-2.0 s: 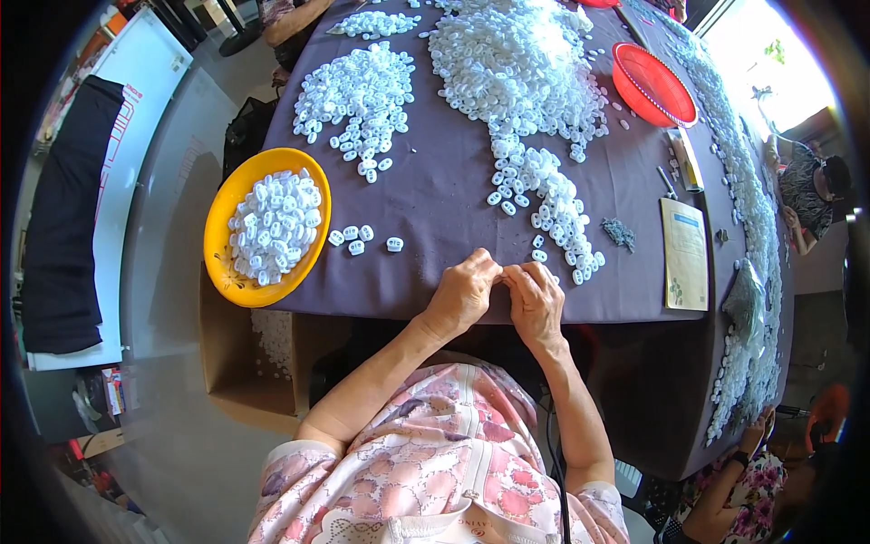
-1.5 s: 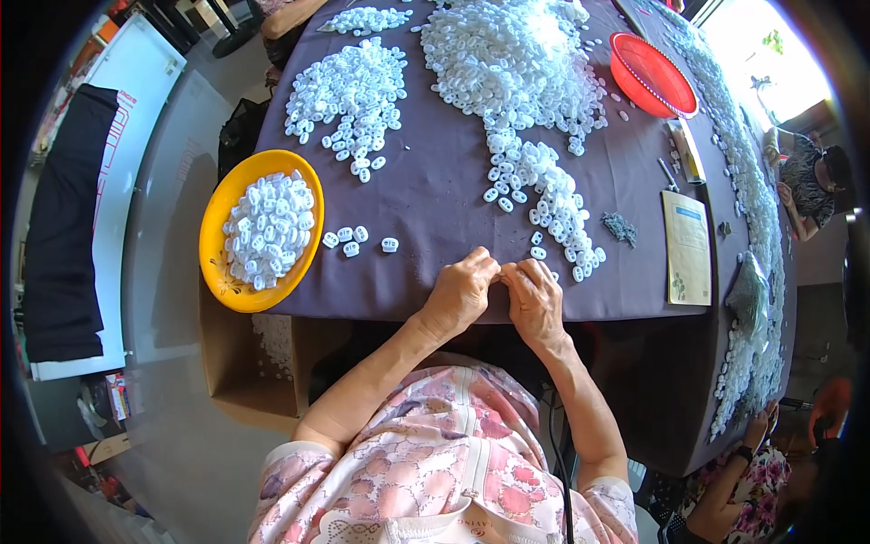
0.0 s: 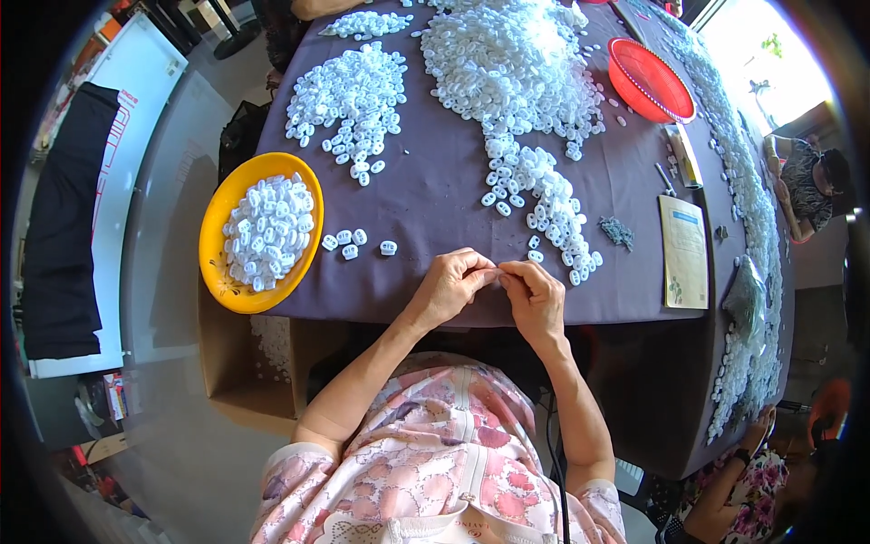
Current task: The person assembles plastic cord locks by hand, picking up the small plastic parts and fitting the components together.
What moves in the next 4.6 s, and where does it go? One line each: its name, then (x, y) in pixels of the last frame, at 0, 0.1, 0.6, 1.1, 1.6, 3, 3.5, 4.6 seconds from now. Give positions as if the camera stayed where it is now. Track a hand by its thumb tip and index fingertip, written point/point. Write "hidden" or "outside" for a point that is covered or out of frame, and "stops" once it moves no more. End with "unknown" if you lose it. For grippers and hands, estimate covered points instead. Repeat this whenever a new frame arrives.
small white plastic cord lock: (496, 276) (495, 275) (495, 270) (499, 268) (492, 259) (504, 262) (500, 268) (493, 278)
right hand: (505, 276)/(506, 265) (506, 275)/(506, 266) (502, 273)/(500, 264) (502, 272)/(500, 266) (495, 260)/(495, 254) (503, 260)/(500, 259) (500, 273)/(493, 255) (502, 271)/(501, 272)

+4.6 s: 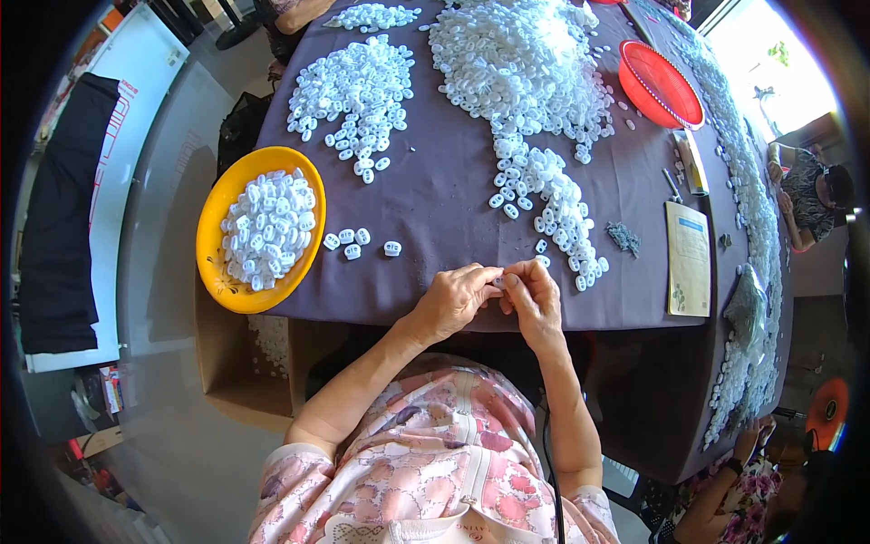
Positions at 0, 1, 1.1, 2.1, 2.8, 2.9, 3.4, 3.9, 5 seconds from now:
left hand: (495, 289)/(500, 272) (496, 290)/(499, 273) (496, 290)/(499, 274) (493, 285)/(498, 278) (494, 280)/(497, 279) (491, 278)/(494, 280) (489, 275)/(490, 283) (488, 287)/(493, 290) (491, 290)/(492, 292)
right hand: (508, 275)/(507, 276) (509, 276)/(508, 279) (509, 276)/(508, 278) (496, 291)/(499, 271) (492, 290)/(491, 292) (488, 292)/(490, 296) (489, 292)/(493, 271) (488, 294)/(493, 275) (503, 286)/(501, 274)

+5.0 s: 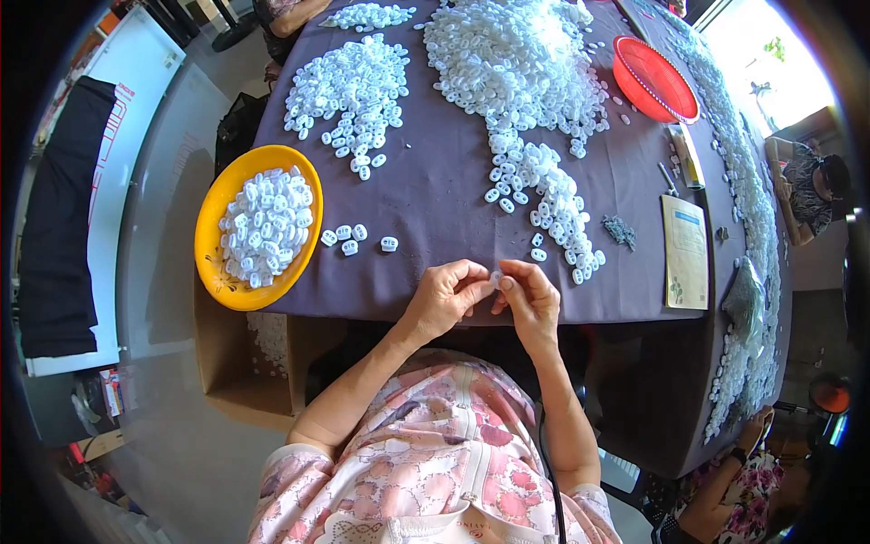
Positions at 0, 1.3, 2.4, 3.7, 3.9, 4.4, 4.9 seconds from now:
left hand: (489, 284)/(489, 286) (489, 277)/(490, 279) (491, 282)/(495, 286) (488, 276)/(484, 278) (491, 278)/(488, 275) stops

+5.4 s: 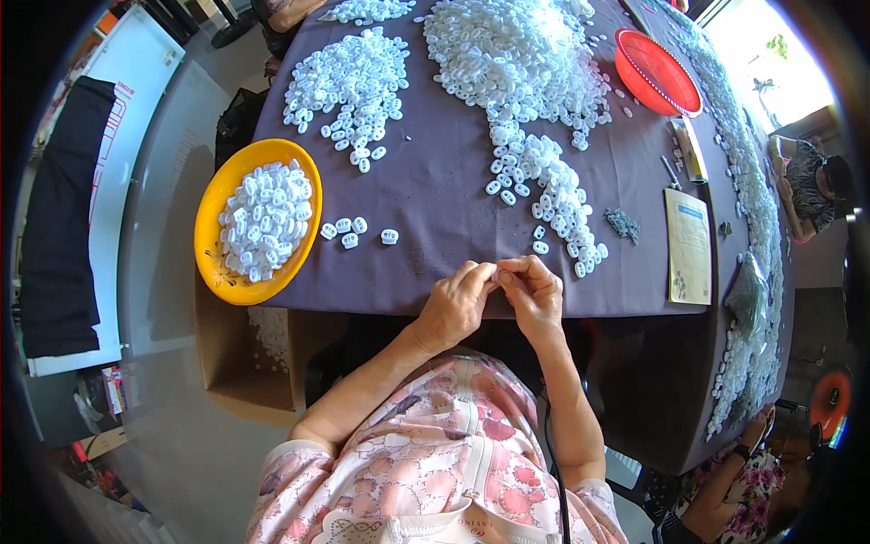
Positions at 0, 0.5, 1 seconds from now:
left hand: (489, 280)/(493, 267) (491, 280)/(491, 277) (493, 287)/(490, 287)

